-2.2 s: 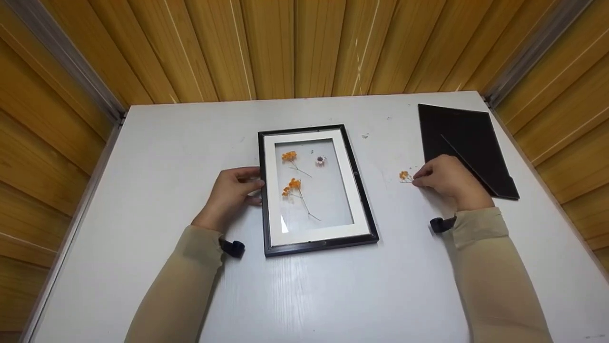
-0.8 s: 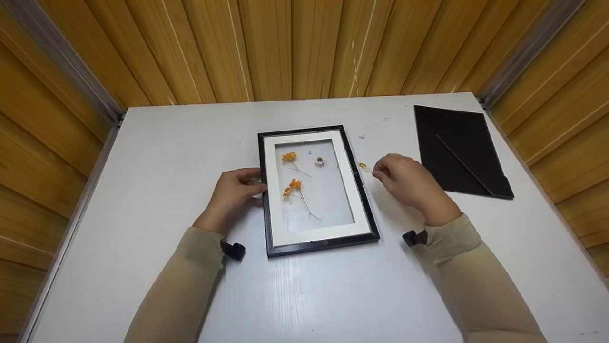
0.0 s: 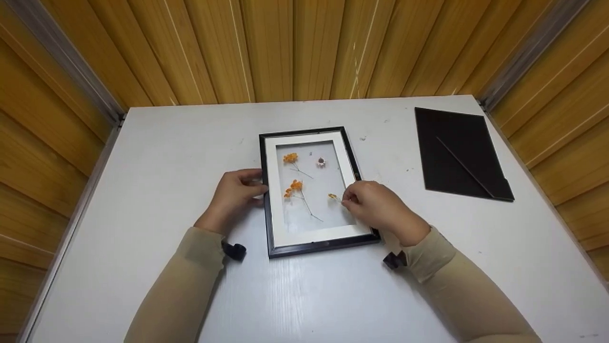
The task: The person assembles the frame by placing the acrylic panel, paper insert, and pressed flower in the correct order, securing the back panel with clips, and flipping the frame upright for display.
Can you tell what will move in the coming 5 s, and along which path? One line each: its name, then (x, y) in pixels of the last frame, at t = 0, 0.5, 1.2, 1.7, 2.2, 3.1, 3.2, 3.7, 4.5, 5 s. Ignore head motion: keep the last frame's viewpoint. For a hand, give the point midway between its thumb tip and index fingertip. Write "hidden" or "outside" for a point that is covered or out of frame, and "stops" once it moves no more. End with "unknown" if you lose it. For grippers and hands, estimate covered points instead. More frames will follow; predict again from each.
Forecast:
black back panel with stand: (460, 152) (460, 152) (460, 152) (460, 152) (458, 152) (458, 151) (457, 151) (434, 146) (417, 137) (418, 135)
right hand: (350, 207) (347, 213) (379, 170) (471, 149) (487, 176) (493, 178) (491, 176) (473, 165) (460, 156) (459, 150)

